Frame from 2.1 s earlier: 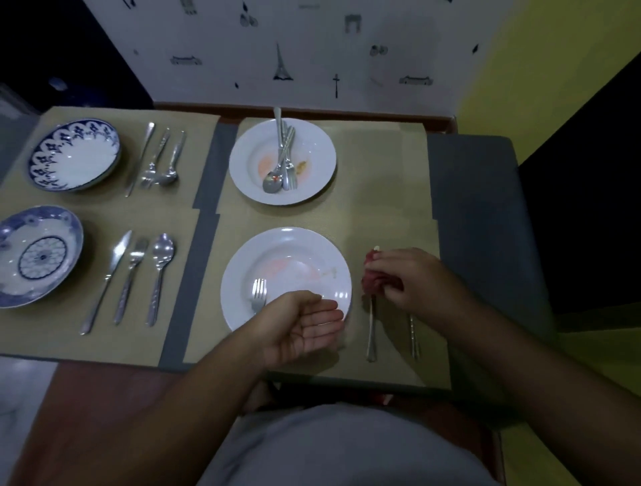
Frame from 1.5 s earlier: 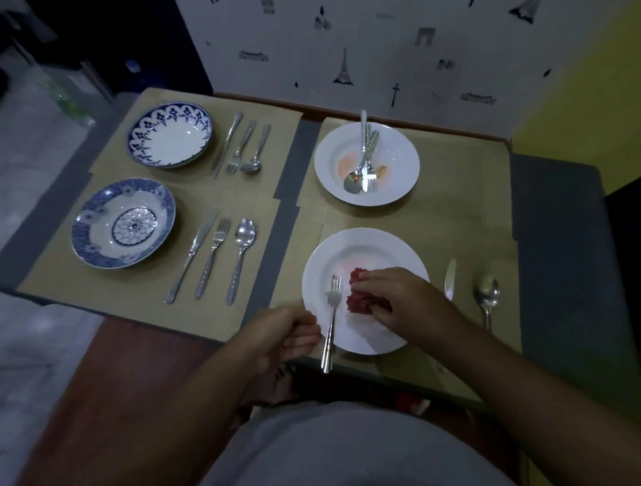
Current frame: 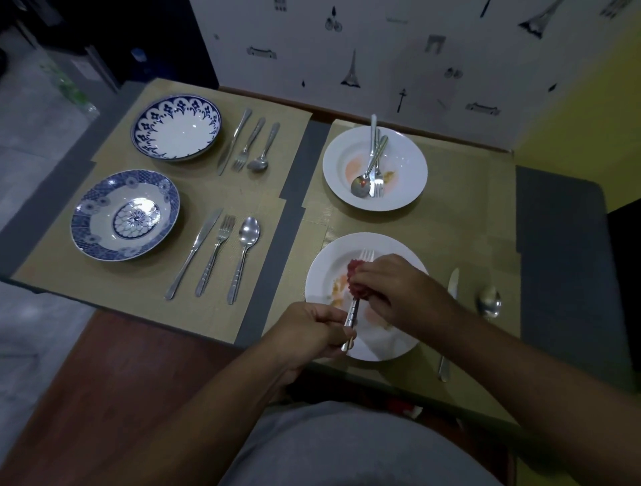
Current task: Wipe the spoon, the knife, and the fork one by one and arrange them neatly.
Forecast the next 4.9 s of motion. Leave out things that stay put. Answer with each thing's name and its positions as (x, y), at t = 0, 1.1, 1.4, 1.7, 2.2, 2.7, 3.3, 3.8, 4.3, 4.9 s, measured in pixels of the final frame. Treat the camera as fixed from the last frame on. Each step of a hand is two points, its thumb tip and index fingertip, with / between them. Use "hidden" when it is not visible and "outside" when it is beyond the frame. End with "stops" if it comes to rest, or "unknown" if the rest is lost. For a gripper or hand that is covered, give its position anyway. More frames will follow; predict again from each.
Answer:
red cloth: (357, 279) (375, 269) (370, 269) (348, 282) (356, 274) (351, 275) (378, 252) (401, 271) (432, 283) (525, 316)
silver fork: (356, 304) (347, 276) (348, 283) (346, 289) (354, 294) (352, 287) (359, 299) (358, 289) (407, 318) (472, 332)
left hand: (351, 335)/(354, 324) (337, 298)/(344, 305) (341, 297)/(354, 304) (343, 307)/(352, 303) (350, 305)/(358, 303) (347, 300)/(355, 302) (350, 311)/(357, 314) (354, 301)/(360, 311) (405, 328)/(410, 324) (471, 346)/(481, 348)
right hand: (369, 293)/(355, 287) (378, 280)/(367, 262) (379, 283)/(364, 265) (359, 293)/(345, 283) (369, 282)/(354, 278) (359, 287)/(351, 277) (385, 246)/(380, 243) (408, 268)/(401, 260) (439, 282)/(434, 272) (531, 319)/(529, 299)

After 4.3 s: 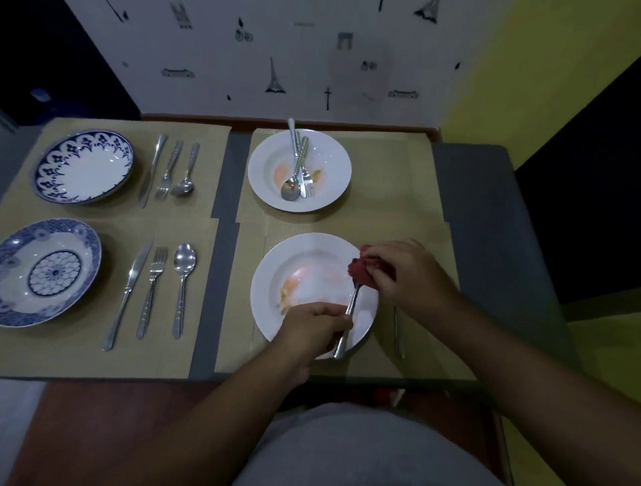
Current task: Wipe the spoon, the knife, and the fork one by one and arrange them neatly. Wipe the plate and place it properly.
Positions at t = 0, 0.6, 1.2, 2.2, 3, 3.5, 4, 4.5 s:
red cloth: (365, 270) (454, 280) (460, 282) (449, 287) (332, 281) (292, 277) (274, 302) (294, 285)
silver fork: (351, 309) (416, 306) (418, 302) (412, 294) stops
white plate: (314, 296) (314, 296) (314, 296) (314, 296) (314, 296) (319, 297) (319, 297) (310, 277)
left hand: (348, 319)/(353, 314) (417, 319)/(424, 318) (417, 321)/(421, 313) (420, 336)/(428, 287) (288, 288)/(263, 260) (259, 286)/(269, 283) (252, 273)/(265, 275) (236, 263)/(254, 261)
right hand: (370, 268)/(364, 259) (459, 281)/(454, 263) (464, 285)/(458, 270) (454, 291)/(447, 276) (332, 278)/(332, 280) (293, 282)/(290, 266) (271, 303)/(264, 296) (296, 289)/(286, 284)

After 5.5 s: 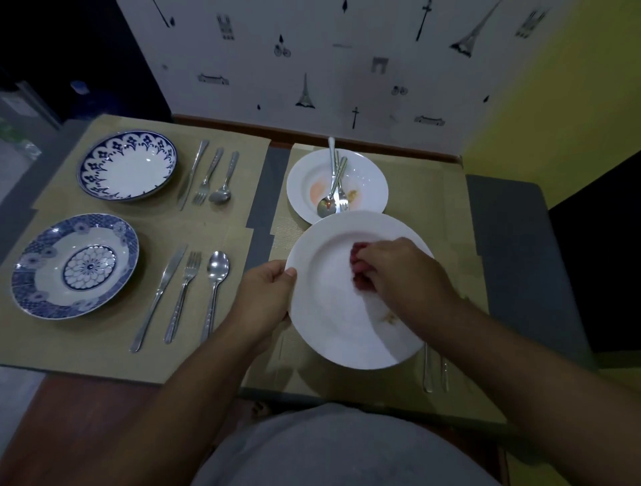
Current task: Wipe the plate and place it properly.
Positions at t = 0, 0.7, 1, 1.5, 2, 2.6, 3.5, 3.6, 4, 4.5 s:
red cloth: (361, 267) (352, 318) (335, 276) (380, 312) (362, 342) (354, 283) (374, 308) (370, 320) (339, 345) (361, 312)
white plate: (363, 290) (363, 298) (374, 303) (367, 299) (370, 303) (372, 310) (347, 291) (352, 295) (356, 305) (358, 295)
left hand: (291, 268)/(308, 267) (294, 268)/(310, 272) (304, 277)/(317, 287) (303, 266)/(319, 268) (310, 264)/(326, 271) (308, 266)/(323, 276) (288, 256)/(304, 258) (293, 260)/(311, 262) (298, 271)/(314, 275) (291, 262)/(308, 265)
right hand: (359, 267)/(353, 260) (348, 323)/(333, 309) (335, 283)/(336, 277) (387, 322)/(386, 305) (379, 358)/(348, 334) (358, 296)/(351, 275) (376, 317)/(379, 317) (378, 336)/(372, 325) (338, 343)/(328, 321) (377, 313)/(360, 280)

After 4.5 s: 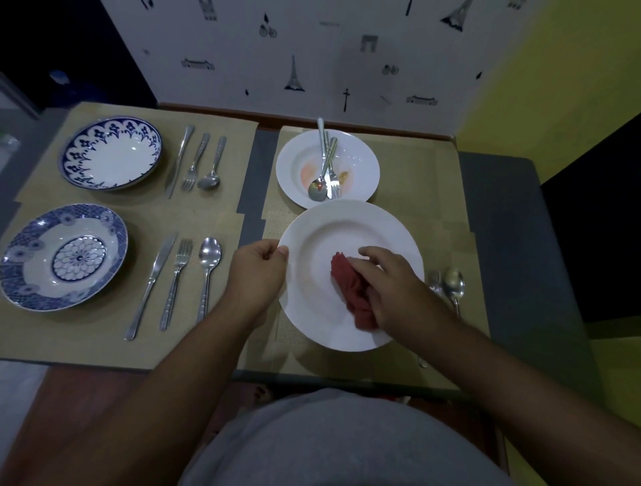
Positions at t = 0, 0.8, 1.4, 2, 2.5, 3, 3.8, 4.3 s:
red cloth: (354, 291) (363, 291) (359, 300) (347, 299) (359, 285) (359, 236) (355, 170) (346, 153)
white plate: (351, 275) (352, 276) (344, 287) (330, 300) (326, 298) stops
silver spoon: (324, 171) (324, 171) (324, 171) (324, 171) (324, 171) (324, 171) (326, 155) (326, 147)
left hand: (281, 243)/(299, 245) (286, 250)/(301, 250) (280, 260)/(292, 258) (274, 267)/(280, 265) (276, 254)/(270, 248) (322, 213)/(320, 207) (330, 164)/(321, 157) (329, 144)/(330, 147)
right hand: (370, 291)/(352, 259) (373, 297)/(369, 289) (364, 306)/(350, 291) (363, 301)/(339, 277) (375, 284)/(354, 282) (367, 246)/(351, 220) (359, 179)/(358, 152) (350, 158)/(346, 136)

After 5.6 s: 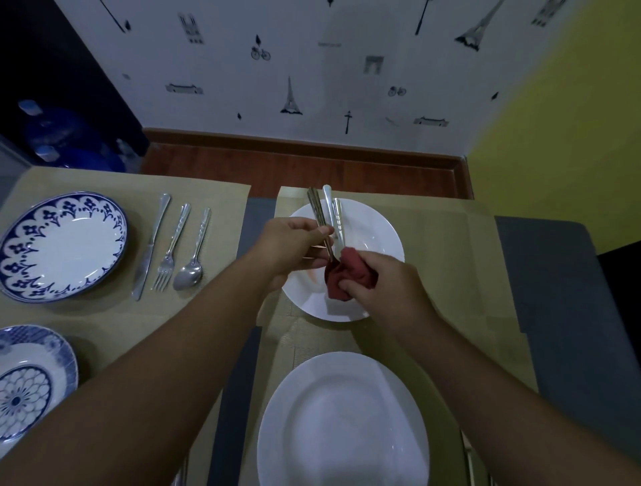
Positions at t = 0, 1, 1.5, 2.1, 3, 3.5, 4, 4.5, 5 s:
red cloth: (349, 274) (331, 297) (326, 300) (331, 292) (330, 296) (328, 295) (323, 283) (318, 295) (331, 278)
silver spoon: (325, 238) (323, 249) (325, 257) (322, 257) (320, 264) (318, 262) (324, 267) (318, 262) (318, 243)
left hand: (328, 233)/(330, 235) (325, 236)/(330, 241) (326, 239)/(332, 245) (324, 227)/(332, 238) (326, 226)/(323, 239) (312, 225)/(321, 235) (324, 237)/(326, 240) (316, 232)/(318, 234) (318, 209)/(320, 216)
right hand: (342, 282)/(344, 250) (342, 312)/(326, 277) (346, 314)/(319, 298) (349, 311)/(326, 303) (347, 320)/(324, 308) (345, 319)/(323, 307) (347, 295)/(328, 281) (344, 313)/(321, 303) (354, 296)/(333, 282)

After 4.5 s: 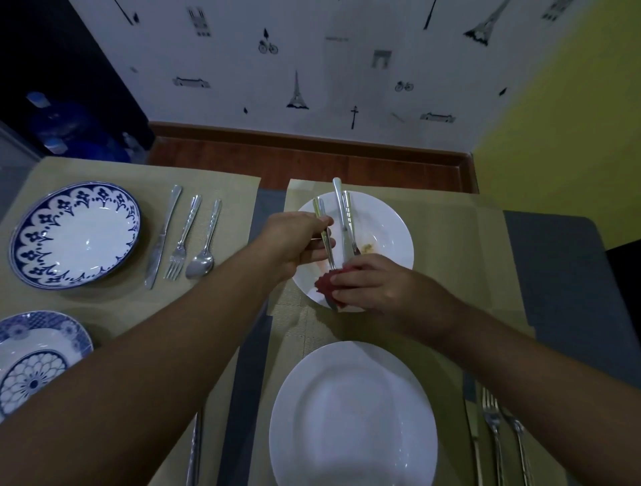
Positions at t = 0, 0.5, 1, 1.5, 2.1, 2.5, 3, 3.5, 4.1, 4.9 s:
red cloth: (330, 285) (343, 267) (368, 244) (358, 239) (358, 244) (360, 259) (405, 265) (500, 272) (513, 275) (513, 280)
silver spoon: (330, 253) (330, 233) (326, 224) (355, 281) (356, 286) (351, 240) (382, 261) (462, 258) (468, 273) (474, 273)
left hand: (327, 223)/(329, 225) (331, 200)/(332, 206) (338, 251)/(332, 240) (355, 305)/(359, 296) (360, 295)/(360, 296) (344, 247)/(353, 261) (389, 240)/(379, 227) (464, 244)/(467, 242) (474, 254)/(473, 255) (483, 243)/(476, 244)
right hand: (356, 302)/(333, 291) (365, 285)/(345, 271) (388, 264)/(374, 245) (372, 255)/(357, 240) (373, 259)/(357, 243) (384, 275)/(367, 261) (424, 285)/(412, 268) (512, 292)/(505, 273) (526, 297)/(518, 275) (526, 300)/(518, 279)

